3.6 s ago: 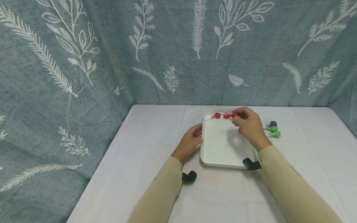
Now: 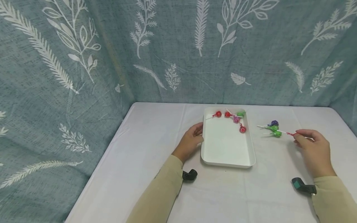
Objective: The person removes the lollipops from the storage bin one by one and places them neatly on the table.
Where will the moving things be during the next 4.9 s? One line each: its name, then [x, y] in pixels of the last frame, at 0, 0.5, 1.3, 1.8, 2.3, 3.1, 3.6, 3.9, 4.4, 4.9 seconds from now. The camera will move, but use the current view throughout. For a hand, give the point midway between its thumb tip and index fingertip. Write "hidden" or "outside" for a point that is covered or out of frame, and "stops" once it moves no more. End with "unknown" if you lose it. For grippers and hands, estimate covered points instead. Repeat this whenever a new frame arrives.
red lollipop: [292, 134] [281, 138] [278, 139] stops
right hand: [283, 133] [271, 136] [270, 136] [271, 137] [270, 139] [270, 137] [270, 137] [271, 136] [274, 130] [259, 127]

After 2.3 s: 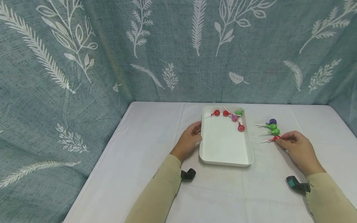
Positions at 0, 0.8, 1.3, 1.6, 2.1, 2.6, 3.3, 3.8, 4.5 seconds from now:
right hand: [268, 138] [268, 136] [269, 135] [269, 135] [272, 129] [257, 126] [235, 122] [232, 123] [226, 120]

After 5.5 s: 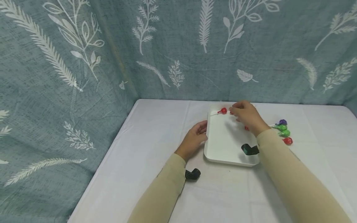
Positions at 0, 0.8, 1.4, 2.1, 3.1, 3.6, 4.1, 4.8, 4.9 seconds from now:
red lollipop: [222, 111] [220, 114] [218, 116] [222, 116] [242, 109] [275, 124] [286, 131] [287, 145] [285, 147]
right hand: [222, 107] [213, 115] [210, 119] [212, 117] [233, 108] [262, 123] [273, 130] [278, 139] [277, 140]

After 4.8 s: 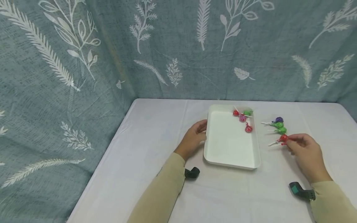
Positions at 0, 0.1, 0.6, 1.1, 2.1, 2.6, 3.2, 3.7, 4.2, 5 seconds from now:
right hand: [276, 137] [274, 138] [273, 137] [273, 137] [272, 138] [274, 137] [280, 130] [254, 122] [241, 123] [235, 121]

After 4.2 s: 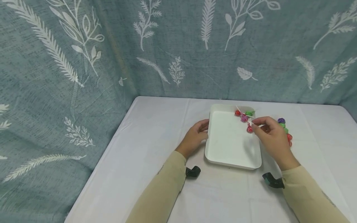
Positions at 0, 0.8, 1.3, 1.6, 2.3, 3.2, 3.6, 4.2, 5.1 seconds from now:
red lollipop: [238, 113] [238, 113] [238, 113] [238, 113] [238, 113] [238, 113] [238, 113] [233, 119] [231, 120]
right hand: [243, 123] [238, 121] [233, 120] [233, 120] [226, 114] [232, 112] [228, 114] [221, 121] [219, 121]

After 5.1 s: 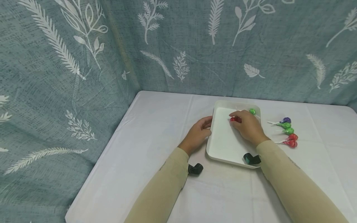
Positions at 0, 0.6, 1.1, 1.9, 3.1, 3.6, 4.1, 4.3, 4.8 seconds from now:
red lollipop: [235, 119] [240, 109] [245, 110] [259, 107] [278, 134] [290, 137] [293, 144] stops
right hand: [222, 119] [229, 106] [234, 108] [248, 105] [269, 130] [286, 134] [283, 139] stops

